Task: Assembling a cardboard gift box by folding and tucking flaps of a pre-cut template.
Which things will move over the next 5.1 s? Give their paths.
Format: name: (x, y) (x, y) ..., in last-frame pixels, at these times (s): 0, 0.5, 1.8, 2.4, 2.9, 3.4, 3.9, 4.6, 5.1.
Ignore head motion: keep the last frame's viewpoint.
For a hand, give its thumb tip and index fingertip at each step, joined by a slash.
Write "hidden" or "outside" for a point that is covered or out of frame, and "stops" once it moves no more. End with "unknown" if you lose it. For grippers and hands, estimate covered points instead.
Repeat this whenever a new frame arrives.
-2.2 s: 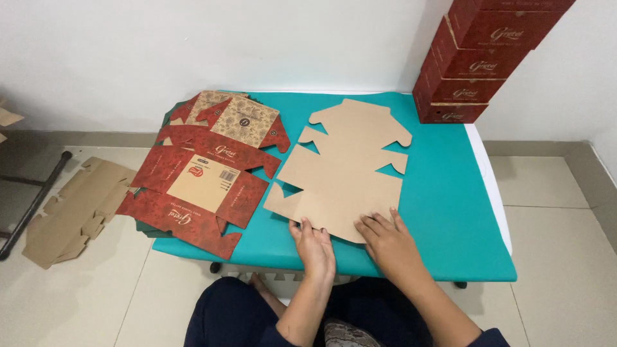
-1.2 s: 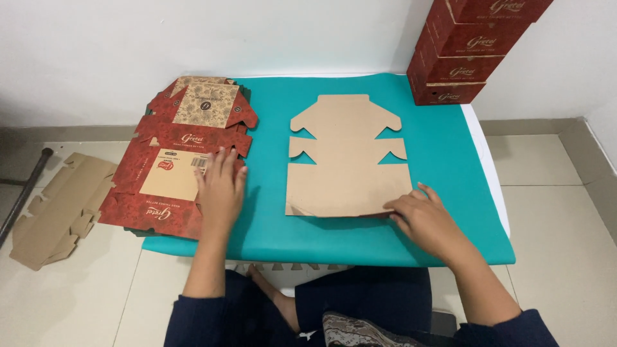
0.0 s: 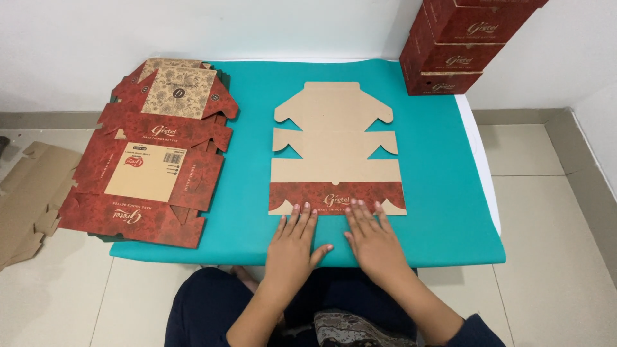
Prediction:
red and brown cardboard box template: (335, 156) (336, 156) (337, 173) (339, 172) (340, 175) (341, 175) (337, 173) (346, 189) (348, 169)
left hand: (332, 247)/(311, 210) (328, 242)/(311, 210) (349, 237)/(330, 199) (345, 239)/(332, 207) (353, 245)/(332, 208) (346, 244)/(332, 209) (316, 234)/(308, 209) (297, 216)/(255, 174) (299, 198)/(289, 184)
right hand: (344, 236)/(350, 206) (357, 227)/(359, 200) (361, 159)/(358, 155) (339, 226)/(338, 209) (386, 223)/(385, 211) (348, 225)/(346, 212) (364, 201)/(370, 195) (383, 183)/(388, 178) (393, 157)/(401, 135)

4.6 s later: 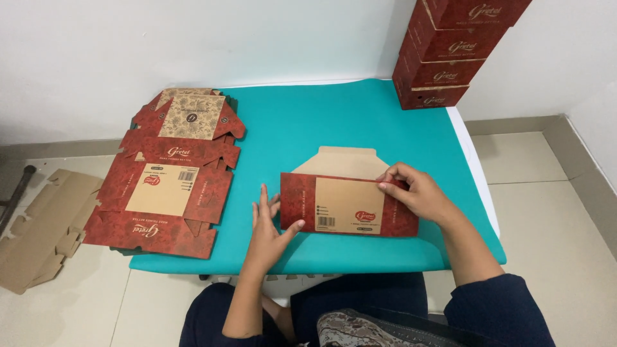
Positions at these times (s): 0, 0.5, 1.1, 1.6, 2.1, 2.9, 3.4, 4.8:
red and brown cardboard box template: (348, 196) (349, 177) (350, 179) (351, 180) (350, 179) (352, 180) (349, 178) (363, 190)
left hand: (304, 222)/(263, 185) (305, 206)/(295, 194) (347, 246)/(333, 214) (355, 251)/(334, 217) (359, 270)/(336, 219) (352, 267)/(334, 220) (335, 265)/(311, 222) (283, 221)/(279, 210)
right hand: (383, 189)/(387, 184) (390, 165)/(396, 144) (344, 243)/(342, 216) (342, 244)/(340, 223) (383, 234)/(380, 221) (389, 235)/(387, 221) (408, 168)/(409, 166) (332, 249)/(332, 227)

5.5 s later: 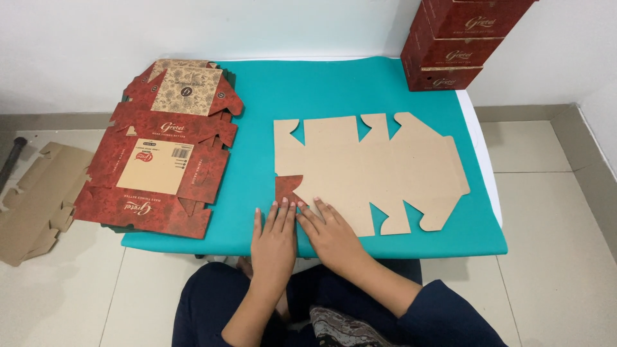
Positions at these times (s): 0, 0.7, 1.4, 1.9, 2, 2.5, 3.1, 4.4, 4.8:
red and brown cardboard box template: (364, 173) (365, 172) (365, 171) (364, 167) (365, 167) (365, 166) (364, 165) (349, 168) (350, 169)
left hand: (295, 230)/(290, 204) (297, 226)/(296, 201) (304, 232)/(301, 205) (316, 225)/(310, 197) (324, 224)/(312, 198) (327, 226)/(309, 200) (327, 226)/(310, 200) (371, 249)/(349, 203) (373, 253)/(352, 206)
right hand: (310, 237)/(300, 211) (309, 221)/(307, 216) (350, 223)/(347, 214) (348, 193)/(347, 179) (333, 210)/(328, 195) (369, 216)/(368, 197) (358, 214)/(362, 193) (362, 213)/(360, 200) (374, 229)/(373, 210)

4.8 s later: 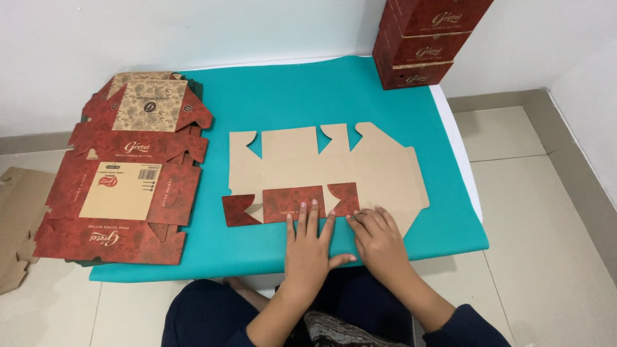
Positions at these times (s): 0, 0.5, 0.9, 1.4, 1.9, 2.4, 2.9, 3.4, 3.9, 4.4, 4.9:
red and brown cardboard box template: (324, 175) (327, 176) (321, 175) (327, 175) (325, 176) (327, 175) (328, 173) (324, 177) (327, 171) (328, 165) (328, 163)
left hand: (355, 259)/(330, 212) (360, 251)/(333, 215) (362, 263)/(347, 210) (357, 262)/(326, 217) (364, 261)/(346, 210) (390, 268)/(365, 209) (390, 264)/(363, 209) (382, 268)/(361, 214) (315, 218)/(300, 207) (297, 259)/(292, 237) (321, 278)/(296, 243)
right hand: (353, 235)/(350, 216) (363, 228)/(357, 215) (369, 226)/(362, 203) (380, 256)/(375, 215) (385, 203)/(400, 176) (378, 226)/(375, 211) (416, 215)/(414, 206) (426, 199)/(419, 181) (352, 256)/(349, 249) (306, 251)/(307, 243) (320, 263)/(317, 245)

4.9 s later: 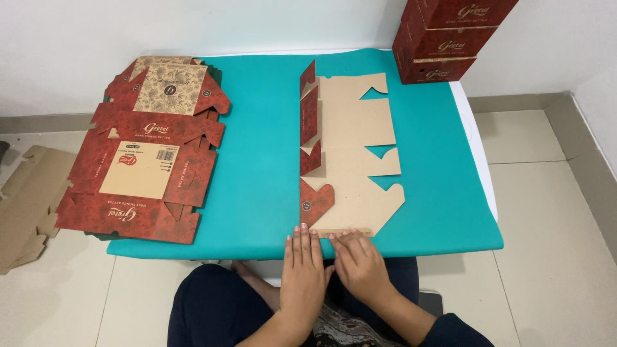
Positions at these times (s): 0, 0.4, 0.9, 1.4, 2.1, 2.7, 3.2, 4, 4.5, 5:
red and brown cardboard box template: (349, 154) (349, 154) (351, 153) (364, 171) (370, 187) (370, 199) stops
left hand: (333, 269)/(311, 231) (337, 272)/(310, 234) (345, 279)/(318, 233) (348, 277)/(349, 244) (274, 206)/(278, 197) (275, 210)/(274, 204) (295, 229)/(279, 207) (321, 237)/(303, 201) (326, 240)/(294, 202) (343, 252)/(314, 206)
right hand: (335, 253)/(333, 235) (345, 251)/(341, 233) (361, 247)/(356, 231) (372, 259)/(370, 226) (311, 229)/(303, 217) (305, 192)/(305, 176) (305, 213)/(301, 196) (325, 239)/(320, 220) (328, 255)/(322, 223) (360, 210)/(363, 182)

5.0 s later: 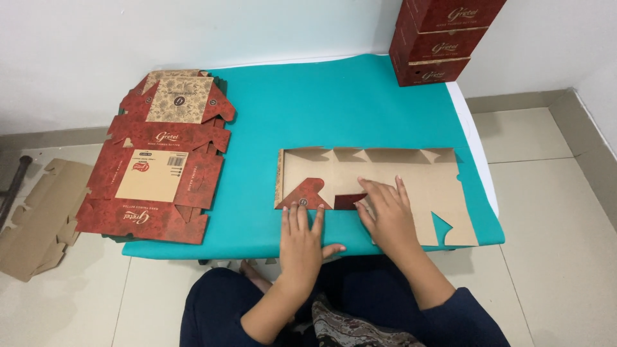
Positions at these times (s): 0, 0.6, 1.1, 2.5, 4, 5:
left hand: (346, 249)/(316, 204) (349, 266)/(336, 210) (352, 252)/(331, 205) (384, 254)/(357, 205) (392, 258)/(375, 204) (426, 255)/(421, 205)
right hand: (359, 206)/(361, 179) (379, 204)/(374, 177) (348, 228)/(344, 206) (383, 247)/(385, 205) (415, 215)/(413, 206) (431, 225)/(420, 214)

